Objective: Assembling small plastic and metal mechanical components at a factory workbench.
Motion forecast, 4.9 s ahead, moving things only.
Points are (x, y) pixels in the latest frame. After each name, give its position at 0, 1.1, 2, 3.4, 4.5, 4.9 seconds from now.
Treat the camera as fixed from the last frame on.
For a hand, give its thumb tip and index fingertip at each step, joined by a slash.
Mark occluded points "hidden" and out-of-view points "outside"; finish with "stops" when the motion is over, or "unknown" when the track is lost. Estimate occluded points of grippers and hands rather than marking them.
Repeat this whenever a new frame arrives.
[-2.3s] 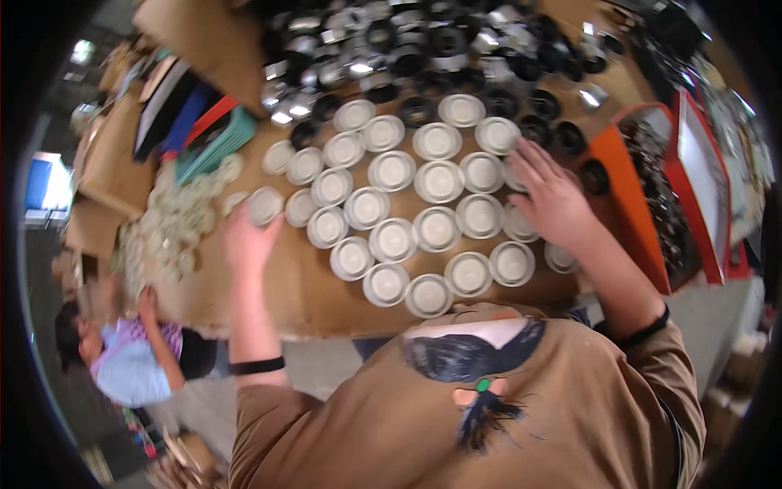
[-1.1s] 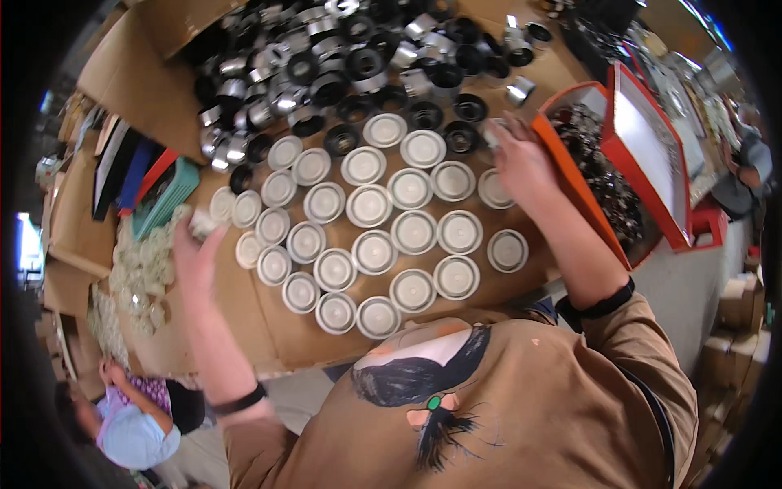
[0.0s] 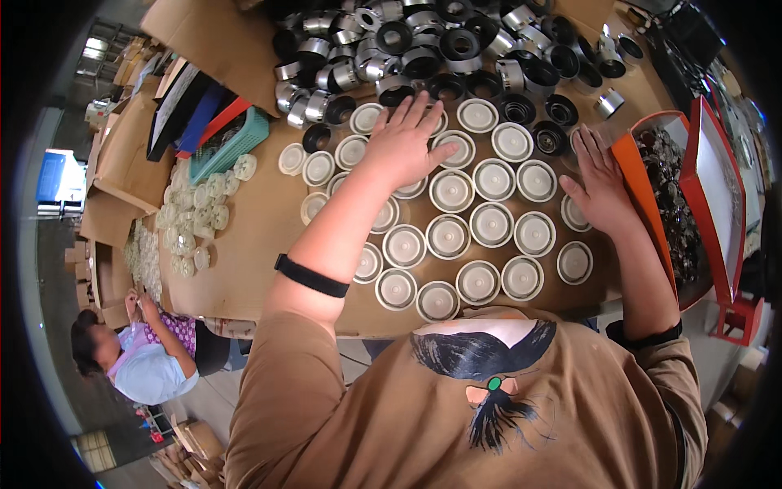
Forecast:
white plastic round insert: hidden (556, 188) hidden (596, 171) (612, 172) (599, 161)
left hand: (449, 145)/(437, 102) (450, 204)/(448, 160) (278, 166)/(262, 155) (371, 267)/(350, 229) (364, 264)/(336, 242) (355, 254)/(331, 237)
right hand: (565, 177)/(578, 134) (549, 188)/(541, 155) (505, 149)/(506, 106) (597, 190)/(598, 156) (613, 196)/(611, 175) (603, 199)/(601, 162)

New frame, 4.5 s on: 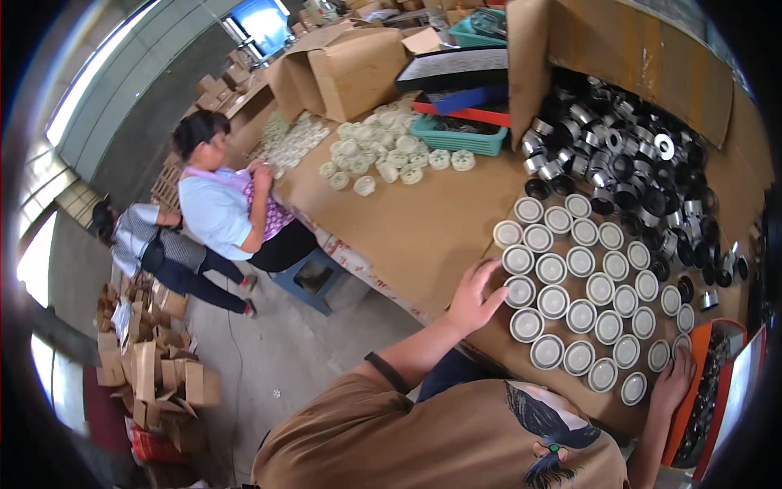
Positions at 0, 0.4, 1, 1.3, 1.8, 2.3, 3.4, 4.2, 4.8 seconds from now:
left hand: (504, 290)/(497, 260) (503, 279)/(496, 254) (505, 277)/(497, 254) (503, 277)/(497, 257) (504, 277)/(497, 255) (502, 276)/(497, 256) (501, 276)/(499, 256) (481, 260)/(476, 240) (406, 170)/(379, 165)

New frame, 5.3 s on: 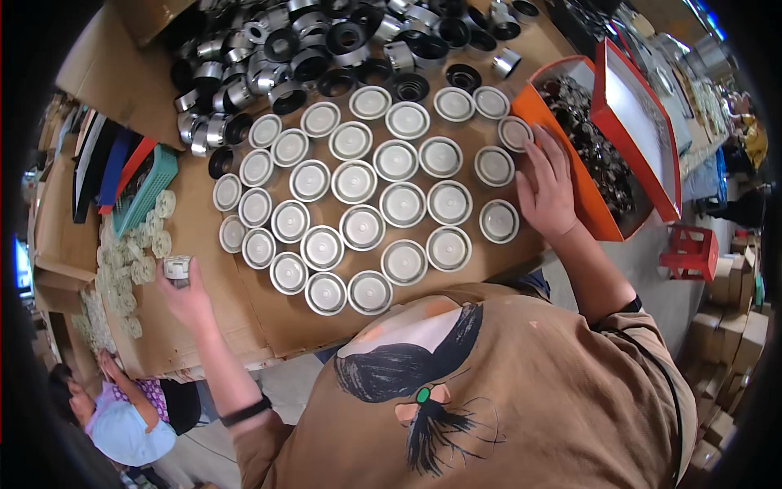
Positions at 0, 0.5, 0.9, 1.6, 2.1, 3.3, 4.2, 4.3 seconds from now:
orange box of metal parts: (579, 149) (579, 149) (579, 149) (579, 149) (579, 149) (579, 149) (569, 136) (573, 140)
red box lid with white inside: (637, 125) (637, 125) (637, 125) (637, 125) (637, 125) (421, 226) (193, 321) (194, 314)
white plastic round insert: (177, 269) (451, 190) (458, 76) (454, 78) (468, 79) stops
left hand: (202, 259)/(167, 255) (415, 218)/(399, 170) (415, 119)/(409, 82) (433, 138)/(420, 83) (415, 155)/(405, 96) (286, 333)/(280, 287) (203, 374)/(198, 363) (203, 375)/(195, 364)
right hand: (519, 178)/(518, 143) (450, 215)/(453, 179) (457, 103)/(463, 77) (454, 104)/(454, 77) (580, 161)/(607, 118) (536, 271)/(529, 216) (611, 205)/(600, 195) (607, 206)/(598, 195)

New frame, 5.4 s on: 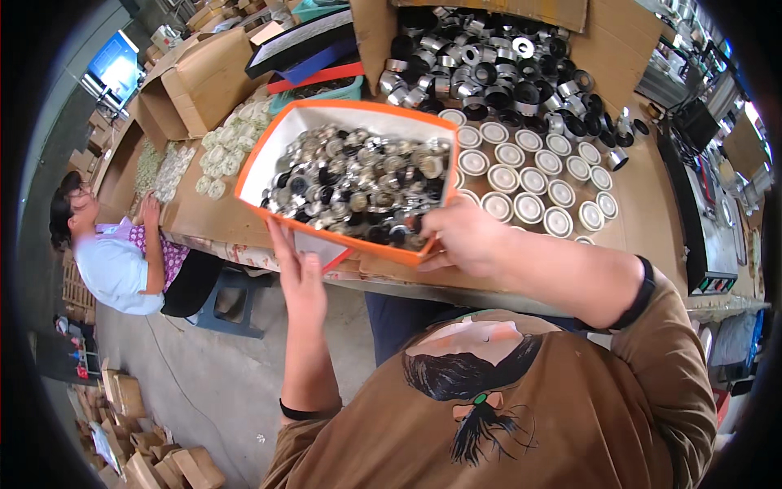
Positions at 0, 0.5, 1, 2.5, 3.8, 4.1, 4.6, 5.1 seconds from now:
orange box of metal parts: (352, 181) (320, 194) stops
clear cup with white top: (587, 253) (587, 253) (587, 253) (619, 245) hidden hidden hidden hidden
clear cup with white top: (606, 204) (606, 204) (606, 204) (629, 220) hidden hidden hidden hidden
clear cup with white top: (548, 251) (548, 251) hidden (584, 249) hidden hidden hidden hidden
clear cup with white top: (518, 244) (518, 244) (518, 244) (563, 248) hidden hidden hidden hidden
clear cup with white top: (485, 251) (485, 251) (485, 251) (511, 242) hidden hidden hidden hidden
left hand: (311, 252)/(272, 220) (265, 227)/(245, 219) (455, 298)/(463, 252) (505, 266)/(513, 208) (629, 236)/(647, 200) (592, 263)/(623, 225) (519, 270)/(531, 224) (475, 271)/(475, 225)
right hand: (417, 227)/(418, 207) (377, 249)/(390, 202) (533, 274)/(535, 230) (566, 271)/(582, 234) (587, 348)/(587, 320) (569, 349)/(565, 330) (643, 325)/(654, 315) (645, 253)/(669, 230)

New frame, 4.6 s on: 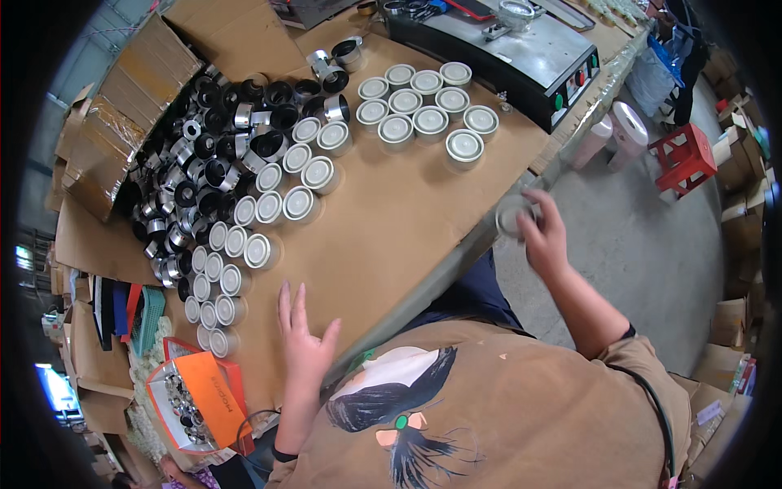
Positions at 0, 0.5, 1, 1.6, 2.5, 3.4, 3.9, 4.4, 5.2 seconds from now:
clear cup with white top: (318, 172) (318, 172) (318, 172) (318, 172) (318, 194) (320, 192) (333, 238) (344, 217) hidden
clear cup with white top: (257, 251) (257, 251) (257, 251) (257, 251) (257, 251) (251, 292) (323, 262) (327, 241) (448, 150)
clear cup with white top: hidden hidden hidden hidden hidden (237, 334) (279, 309) (297, 279) (314, 278)
left hand: (337, 324)/(303, 286) (319, 347)/(282, 321) unknown
right hand: (519, 220)/(522, 196) (446, 161)/(447, 111) (428, 122)/(422, 81) (392, 147)/(377, 128) (334, 215)/(308, 186) (337, 204)/(310, 183) (355, 249)/(327, 226) (339, 259)/(334, 218) (453, 146)/(445, 129)

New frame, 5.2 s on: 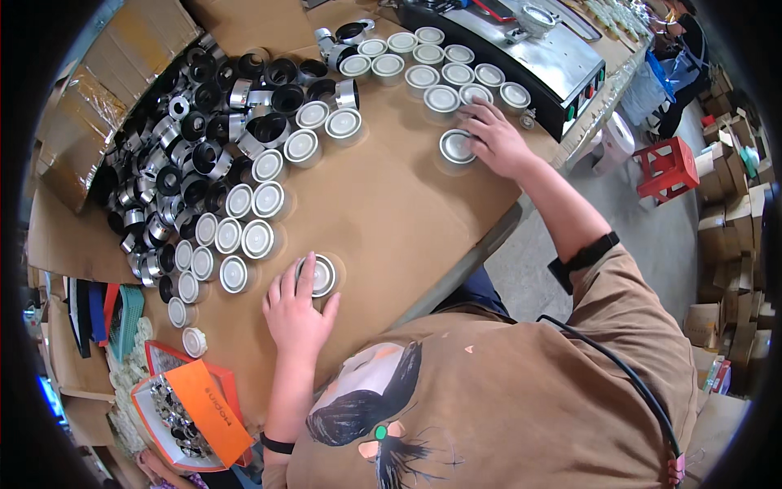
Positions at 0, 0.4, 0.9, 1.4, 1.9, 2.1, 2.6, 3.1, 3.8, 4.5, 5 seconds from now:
clear cup with white top: (458, 147) (479, 147) (504, 115) hidden hidden hidden hidden hidden hidden hidden hidden
clear cup with white top: (316, 276) (318, 277) (311, 276) (348, 239) (303, 271) (390, 208) hidden hidden hidden hidden hidden
left hand: (331, 298)/(311, 254) (331, 300)/(310, 257) (330, 298)/(310, 258) (321, 255)/(288, 226) (238, 280)/(211, 279) (314, 304)/(268, 273) (349, 303)/(314, 264) (308, 334)/(271, 315) unknown
right hand: (467, 145)/(460, 126) (475, 166)/(467, 139) (502, 134)/(510, 100) (376, 245)/(349, 204) (332, 298)/(294, 277) (398, 219)/(373, 196) (363, 275)/(318, 247) (392, 258)/(340, 221) (451, 130)/(423, 103) (360, 397)/(198, 159) unknown

